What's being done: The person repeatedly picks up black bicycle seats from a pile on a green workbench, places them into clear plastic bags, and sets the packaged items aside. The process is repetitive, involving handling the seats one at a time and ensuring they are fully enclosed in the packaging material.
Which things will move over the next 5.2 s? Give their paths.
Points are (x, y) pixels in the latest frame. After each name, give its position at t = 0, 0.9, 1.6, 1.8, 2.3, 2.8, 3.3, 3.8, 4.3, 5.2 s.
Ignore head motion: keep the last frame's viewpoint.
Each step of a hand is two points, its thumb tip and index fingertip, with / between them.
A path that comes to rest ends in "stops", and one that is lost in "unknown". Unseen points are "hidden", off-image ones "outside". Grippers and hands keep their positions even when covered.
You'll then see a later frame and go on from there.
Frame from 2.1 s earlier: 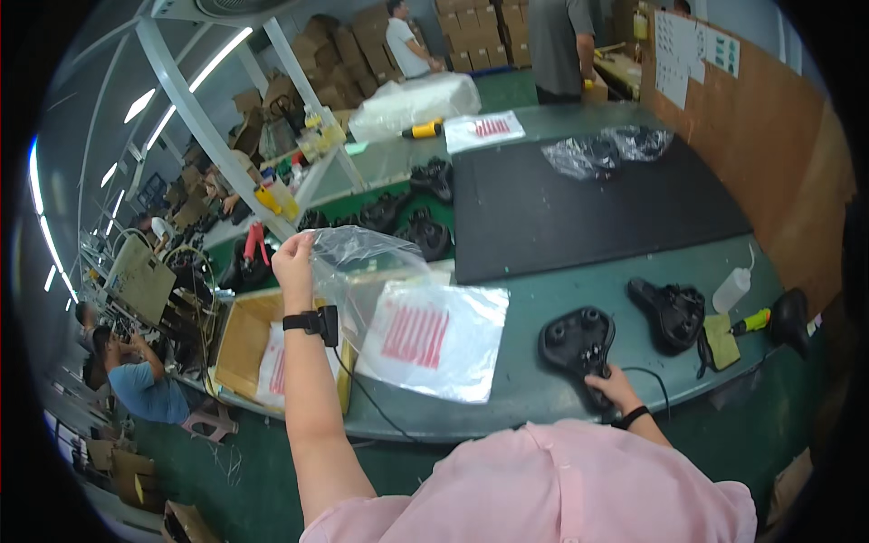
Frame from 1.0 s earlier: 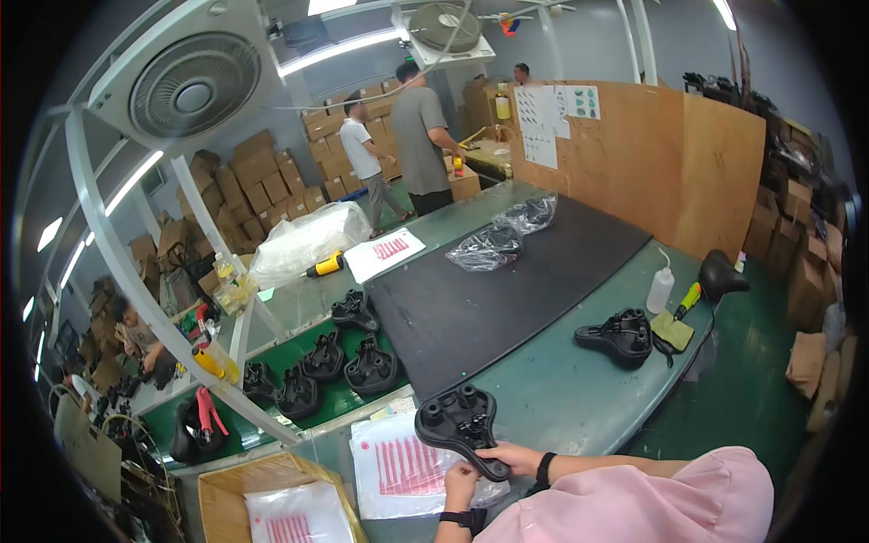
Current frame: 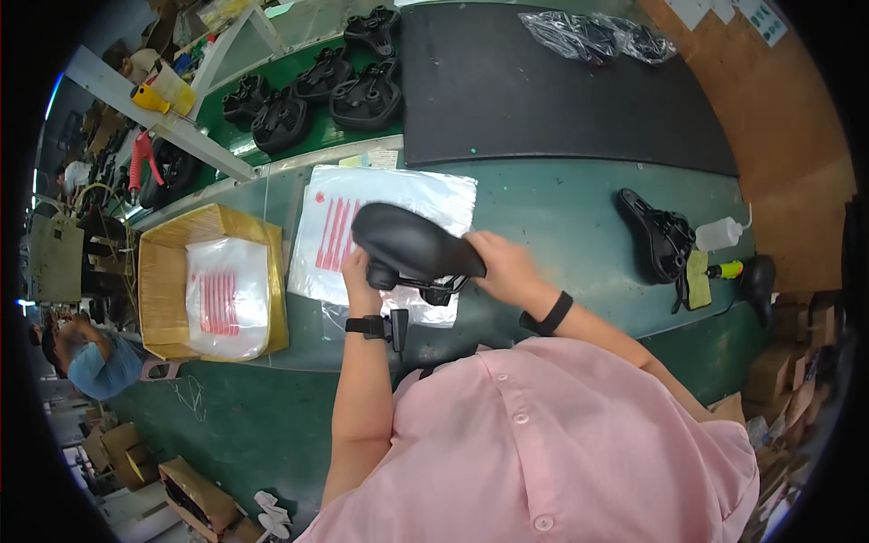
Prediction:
black bicycle seat: (411, 247) (562, 124) (662, 68) stops
black bicycle seat: (365, 98) (365, 98) (370, 123) (354, 184) (411, 240) (561, 241) (564, 247) (461, 209) (454, 189) (426, 187)
clear plastic bag: (394, 278) (566, 129) (664, 58) stops
clear plastic bag: hidden hidden hidden hidden hidden (390, 241) (414, 243) (408, 256) (377, 256) (434, 192)
left hand: (369, 243)/(376, 246) (473, 295)/(482, 272) (358, 231)/(373, 228) (317, 242)/(344, 216) (319, 236)/(359, 216) (469, 234)/(444, 208) (432, 248)/(425, 260) (429, 249)/(418, 252) (316, 268)/(317, 269) (478, 308)/(485, 288)
right hand: (476, 271)/(468, 239) (542, 133)/(539, 136) (403, 118)/(407, 107) (390, 202)/(387, 173) (466, 262)/(466, 190) (567, 286)/(562, 281) (566, 283)/(556, 283) (471, 265)/(462, 249) (454, 234)/(461, 213) (433, 231)/(437, 208)

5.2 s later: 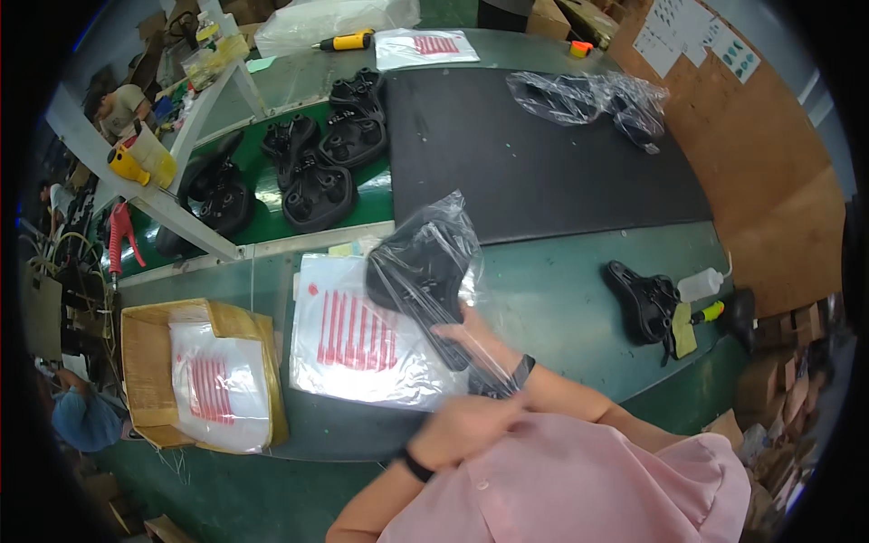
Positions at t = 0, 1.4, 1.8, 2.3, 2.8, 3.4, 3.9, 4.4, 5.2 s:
black bicycle seat: (422, 276) (603, 119) (603, 119) (603, 119) (603, 119) (603, 119) (603, 119) (603, 119) hidden
black bicycle seat: (316, 193) (383, 323) (507, 381) (566, 366) (581, 340) (437, 307) (455, 285) (392, 324) (533, 102)
clear plastic bag: (432, 282) (603, 119) (603, 119) (603, 119) (603, 119) (603, 119) (603, 119) (603, 119) hidden
clear plastic bag: hidden hidden hidden (394, 333) (419, 329) (403, 360) (400, 358) (382, 319) (527, 129)
left hand: (495, 408)/(502, 391) (305, 369)/(339, 337) (452, 363)/(444, 312) (472, 345)/(454, 322) (435, 340)/(421, 348) (429, 343)/(424, 344) (338, 355)/(346, 353) (407, 370)/(412, 354) (389, 386)/(397, 378)
right hand: (440, 330)/(440, 304) (429, 324)/(418, 259) (546, 418)/(511, 366) (573, 395)/(552, 371) (577, 368)/(558, 367) (463, 350)/(451, 337) (473, 332)/(475, 305) (441, 360)/(441, 338) (428, 123)/(430, 119)

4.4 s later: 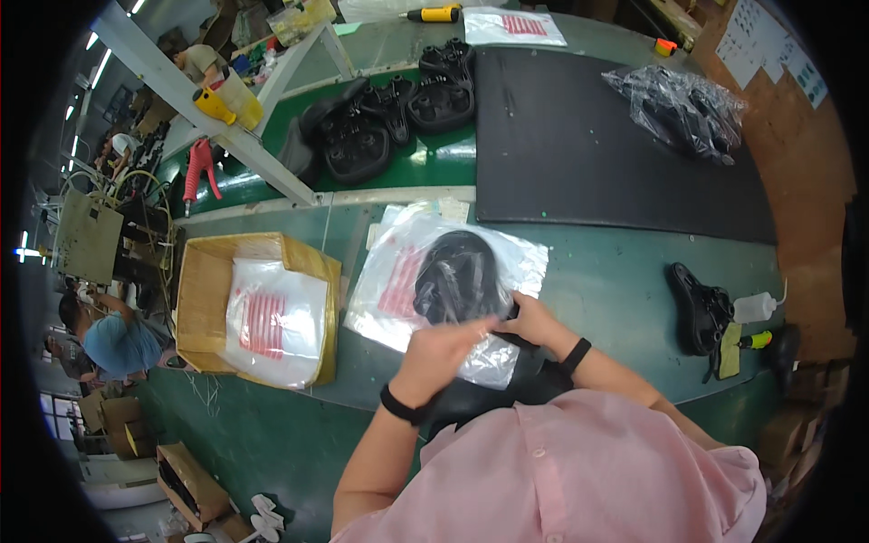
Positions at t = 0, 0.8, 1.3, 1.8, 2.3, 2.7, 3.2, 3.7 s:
black bicycle seat: (459, 281) (604, 110) stops
black bicycle seat: (441, 103) (441, 103) (441, 112) (440, 261) (534, 362) (545, 357) (606, 322) (601, 331)
clear plastic bag: (448, 278) (602, 111) stops
clear plastic bag: hidden hidden hidden hidden hidden hidden (447, 296) (469, 298)
left hand: (466, 328)/(474, 313) (442, 347)/(451, 342) (447, 337)/(450, 327) (426, 304)/(429, 282) (513, 332)/(515, 286) (529, 314)/(527, 293) (490, 316)/(472, 284) (497, 311)/(490, 308)
right hand: (499, 326)/(502, 306) (510, 98)/(512, 95) (454, 109)/(462, 110) (508, 301)/(498, 271) (588, 400)/(560, 329) (590, 375)/(573, 353) (630, 338)/(599, 342) (601, 367)/(595, 359)

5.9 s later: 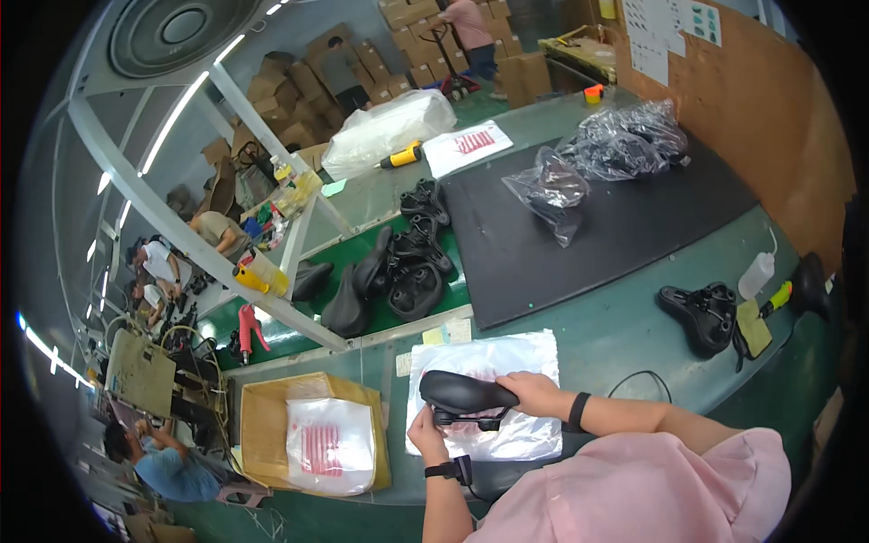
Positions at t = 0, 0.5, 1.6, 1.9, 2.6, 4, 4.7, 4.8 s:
black bicycle seat: (466, 396) (503, 369) (694, 210) stops
black bicycle seat: (420, 243) (420, 243) (420, 237) (453, 227) (620, 295) (611, 381) (617, 351) (615, 354)
clear plastic bag: (482, 407) (494, 365) (693, 208) stops
left hand: (428, 408)/(437, 408) (493, 428)/(501, 419) (490, 412)/(497, 410) (491, 415)/(494, 411) (587, 383)/(539, 334) (582, 375)/(602, 297) (555, 403)/(542, 389) (543, 402)/(534, 396)
right hand: (511, 400)/(500, 384) (530, 396)/(528, 379) (432, 261)/(448, 242) (478, 235)/(464, 256) (670, 325)/(606, 342) (638, 383)/(588, 426) (628, 390)/(649, 354) (619, 395)/(637, 363)

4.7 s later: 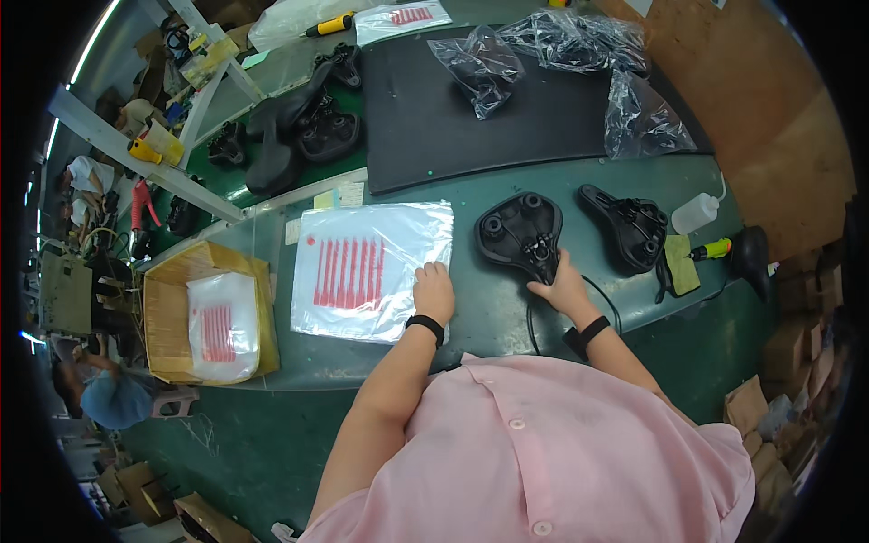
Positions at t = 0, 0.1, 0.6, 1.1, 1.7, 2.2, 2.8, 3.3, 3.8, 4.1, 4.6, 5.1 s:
black bicycle seat: (520, 235) (517, 238) (489, 233) (412, 234) (453, 198) (401, 287) (444, 174) (546, 87) stops
black bicycle seat: (272, 162) (272, 162) (272, 162) (272, 162) (272, 162) (272, 162) (272, 162) (292, 165) (278, 176) (378, 266) (533, 256) (502, 240)
clear plastic bag: (387, 269) (389, 271) (407, 278) (411, 292) (402, 284) (383, 274) (451, 192) (550, 92) stops
left hand: (450, 287)/(437, 270) (437, 285)/(428, 277) (405, 274)/(401, 280) (393, 279)/(394, 282) (334, 280)/(341, 278) (344, 274)/(351, 268) (462, 298)/(470, 261) (291, 184)/(305, 203) (294, 215)/(273, 207) (337, 292)/(331, 260) (462, 283)/(450, 267) (406, 265)/(410, 273)
right hand: (532, 286)/(560, 251) (522, 288)/(546, 258) (493, 276)/(487, 269) (409, 267)/(412, 254) (448, 242)/(454, 215) (440, 295)/(429, 268) (462, 201)/(472, 187) (401, 140)/(400, 142) (435, 218)/(420, 233) (491, 215)/(447, 244) (538, 296)/(549, 274) (512, 286)/(505, 279)

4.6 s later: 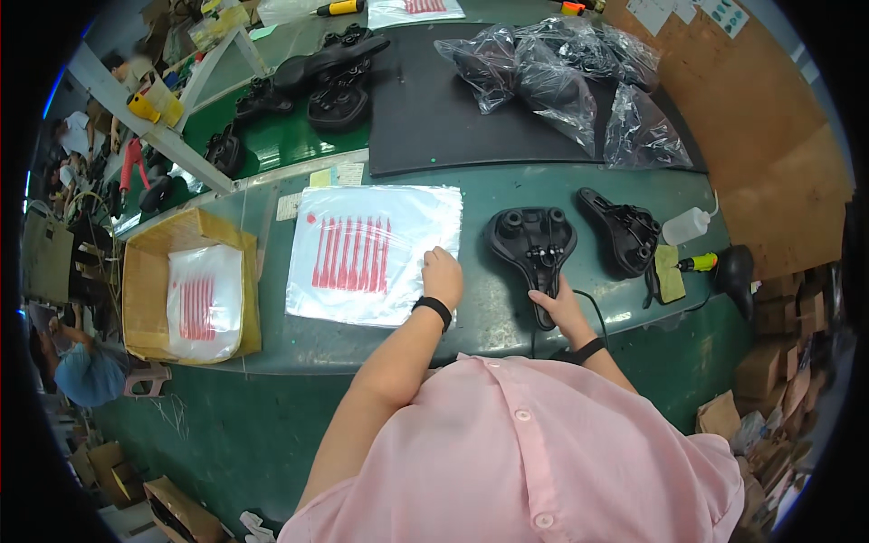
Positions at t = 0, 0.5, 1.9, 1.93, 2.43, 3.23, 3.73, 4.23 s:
black bicycle seat: (532, 250) (506, 229) (390, 248) (399, 245) (473, 140) hidden hidden hidden
black bicycle seat: (339, 58) (339, 58) (339, 58) (339, 58) (339, 58) (337, 64) (330, 84) (446, 165)
clear plastic bag: (387, 254) (405, 257) (367, 213) (376, 206) (472, 168) hidden hidden hidden
left hand: (454, 273)/(442, 256) (400, 250)/(402, 258) (352, 281)/(349, 278) (346, 286)/(344, 285) (407, 323)/(413, 300) (355, 314)/(359, 307) (345, 293)/(349, 290) (360, 253)/(354, 236)
right hand: (532, 290)/(542, 270) (510, 277)/(501, 271) (402, 286)/(403, 266) (404, 282)/(405, 266) (496, 176)/(493, 158) (379, 63)/(357, 53) (390, 98)/(356, 75) (499, 215)/(487, 176)

